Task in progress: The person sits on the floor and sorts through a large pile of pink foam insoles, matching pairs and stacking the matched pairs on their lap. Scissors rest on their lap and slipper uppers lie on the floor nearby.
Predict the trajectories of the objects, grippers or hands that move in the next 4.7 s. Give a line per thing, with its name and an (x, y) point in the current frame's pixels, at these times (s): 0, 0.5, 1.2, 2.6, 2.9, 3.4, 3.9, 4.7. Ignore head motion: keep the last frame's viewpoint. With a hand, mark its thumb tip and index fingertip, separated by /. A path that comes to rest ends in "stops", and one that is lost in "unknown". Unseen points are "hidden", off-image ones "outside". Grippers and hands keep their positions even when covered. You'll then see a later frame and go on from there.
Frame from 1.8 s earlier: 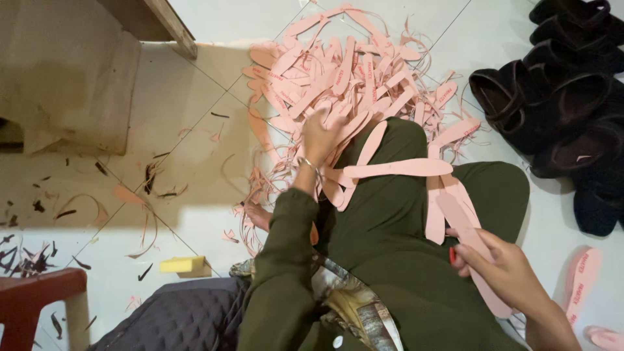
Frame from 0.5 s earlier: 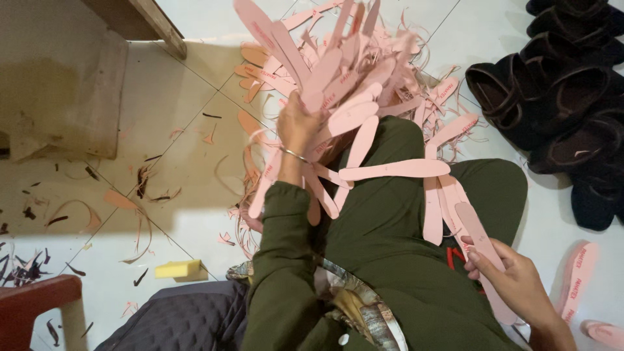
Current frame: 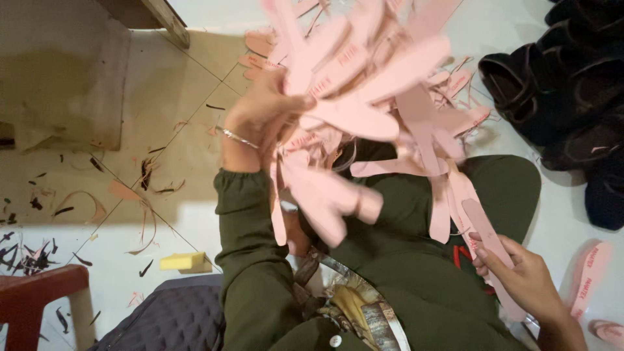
stack of pink insoles: (490, 252) (503, 267) (504, 269) (492, 218) (486, 227) (485, 230) (535, 220) (447, 229)
large bunch of pink insoles: (356, 98) (341, 114) (341, 114) hidden hidden hidden hidden hidden
pink insole: hidden hidden hidden (471, 171) (479, 198) (473, 200) (415, 137) (456, 180)
left hand: (311, 103)/(310, 84) (274, 101)/(268, 95) (265, 104)/(266, 98) (430, 199)/(434, 199) (439, 233)/(449, 224) (435, 239)/(444, 230) (400, 188)/(403, 185) (431, 225)/(432, 223)
right hand: (482, 253)/(473, 241) (498, 269)/(494, 262) (494, 276)/(493, 267) (480, 212)/(473, 198) (466, 218)/(465, 217) (467, 221)/(463, 221) (522, 210)/(526, 194) (489, 225)/(476, 208)

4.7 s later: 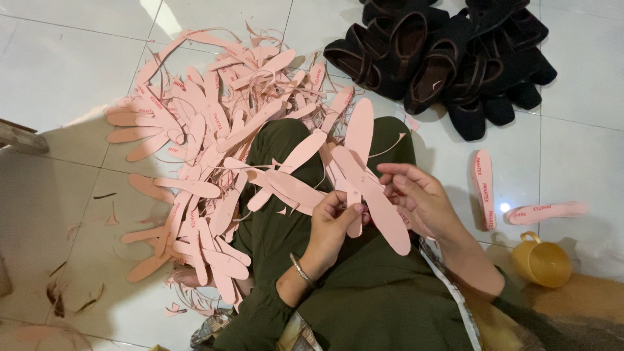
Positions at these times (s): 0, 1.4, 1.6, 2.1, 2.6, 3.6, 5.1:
stack of pink insoles: (371, 200) (369, 183) (368, 182) (387, 167) (385, 154) (441, 148) (430, 148)
left hand: (358, 204)/(358, 201) (358, 206)/(368, 200) (363, 210)/(370, 197) (362, 207)/(366, 192) (377, 210)/(380, 203) (230, 239)/(210, 247) (218, 207)/(211, 200)
right hand: (399, 180)/(384, 171) (378, 203)/(377, 200) (381, 197)/(377, 194) (382, 191)/(389, 189) (378, 194)/(387, 187) (431, 176)/(424, 154) (421, 178)/(417, 156)

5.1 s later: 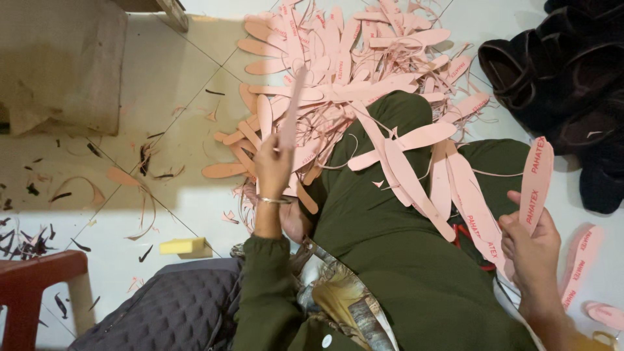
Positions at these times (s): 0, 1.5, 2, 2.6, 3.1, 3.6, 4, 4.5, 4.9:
stack of pink insoles: (533, 195) (455, 231) (442, 215) (433, 200) (433, 206) (437, 206) (435, 199) (433, 205) (429, 196)
pink insole: (291, 119) (445, 206) (443, 212) (490, 204) (436, 209) hidden hidden hidden hidden
left hand: (293, 148)/(289, 138) (450, 167)/(441, 147) (414, 150)/(444, 144) (396, 147)/(445, 171) (409, 159)/(447, 171) (408, 162)/(453, 174) (416, 172)/(451, 172) (408, 167)/(441, 171) (409, 169)/(445, 168)
right hand: (504, 219)/(512, 196) (457, 218)/(455, 203) (445, 219)/(448, 211) (503, 213)/(503, 211) (439, 217)/(448, 201) (434, 219)/(454, 201) (427, 228)/(448, 200) (442, 228)/(447, 207) (474, 223)/(470, 212)

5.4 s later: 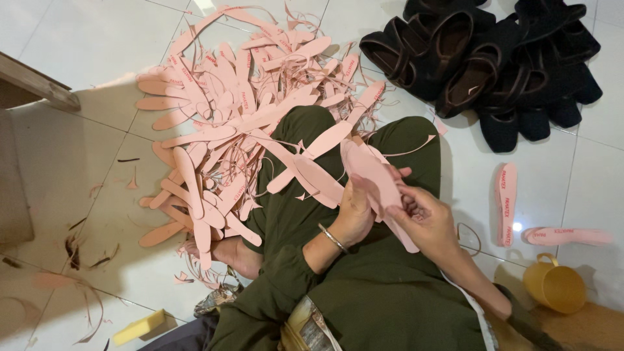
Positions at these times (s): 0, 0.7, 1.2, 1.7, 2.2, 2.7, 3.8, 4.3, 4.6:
stack of pink insoles: (378, 193) (372, 189) (376, 191) (427, 172) (450, 167) (447, 165) (458, 168) (579, 179) (546, 146)
pink insole: (311, 155) (311, 155) (311, 155) (311, 155) (305, 152) (278, 152) (272, 166) stops
pink insole: (321, 180) (321, 180) (321, 180) (321, 180) (313, 184) (300, 194) (291, 219) stops
small bunch of pink insoles: hidden hidden (385, 181) (385, 181) (385, 181) (385, 181) (401, 191) (415, 105) (380, 118)
left hand: (353, 176)/(387, 166) (372, 174)/(384, 169) (381, 182)/(393, 193) (362, 206)/(336, 139) (319, 179)/(294, 154) (271, 171)/(269, 161) (386, 178)/(393, 170) (406, 169)/(385, 148) (398, 151)/(397, 151)
right hand: (390, 210)/(395, 189) (383, 213)/(390, 182) (386, 220)/(387, 227) (422, 193)/(418, 200) (445, 183)/(439, 190) (443, 184)/(437, 189) (453, 186)/(449, 193) (569, 186)/(553, 186) (517, 179)/(505, 185)

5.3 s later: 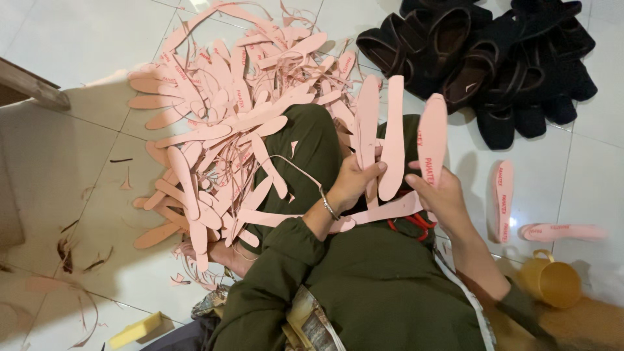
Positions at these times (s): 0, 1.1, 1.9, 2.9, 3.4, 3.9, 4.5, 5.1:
stack of pink insoles: (431, 154) (497, 138) (509, 128) (523, 124) (555, 130) (453, 137) (483, 104) (492, 96)
small bunch of pink insoles: (375, 141) (368, 136) (372, 136) (358, 141) (356, 143) (371, 129) stops
pink insole with red lettering: (393, 138) (424, 164) (445, 172) (457, 169) (477, 165) (411, 162) stops
pink insole: hidden hidden (352, 146) (347, 158) (347, 157) (358, 151) (376, 170) (387, 168)
left hand: (382, 166)/(386, 153) (367, 152)/(384, 147) (361, 154)/(378, 151) (360, 155)/(367, 153) (351, 151)/(367, 148) (353, 153)/(352, 135) (378, 182)/(380, 176) (388, 243)/(417, 237)
right hand: (411, 179)/(412, 168) (459, 169)/(459, 162) (466, 163)/(476, 153) (480, 160)/(488, 152) (505, 162)/(514, 155) (434, 170)/(436, 160) (434, 150)/(431, 148) (434, 139)/(437, 134)

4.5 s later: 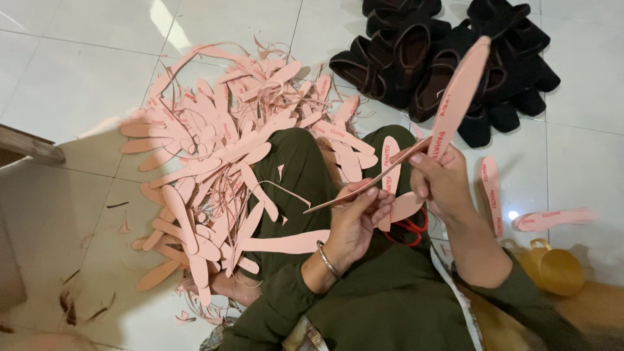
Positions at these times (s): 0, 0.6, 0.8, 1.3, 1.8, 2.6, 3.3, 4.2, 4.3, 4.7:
stack of pink insoles: (454, 107) (460, 99) (446, 103) (425, 120) (428, 121) (425, 186) (371, 199) (320, 202) (325, 205) (326, 204)
pink insole: (366, 181) (375, 178) (392, 180) (388, 204) (388, 202) (342, 227) (365, 209) hidden hidden hidden
left hand: (370, 193)/(371, 187) (385, 252)/(413, 242) (383, 237)/(388, 213) (391, 226)/(386, 203) (391, 229)/(386, 209) (311, 190)/(314, 192) (339, 177)/(347, 161) (317, 184)/(321, 171) (323, 184)/(323, 175) (336, 190)/(340, 190)
right hand: (417, 155)/(413, 154) (414, 146)/(416, 141) (413, 150)/(415, 148) (398, 169)/(398, 161) (401, 167)/(401, 159) (433, 204)/(423, 195) (390, 220)/(379, 206) (355, 187)/(353, 183) (346, 169)/(353, 159) (358, 155)/(366, 148)

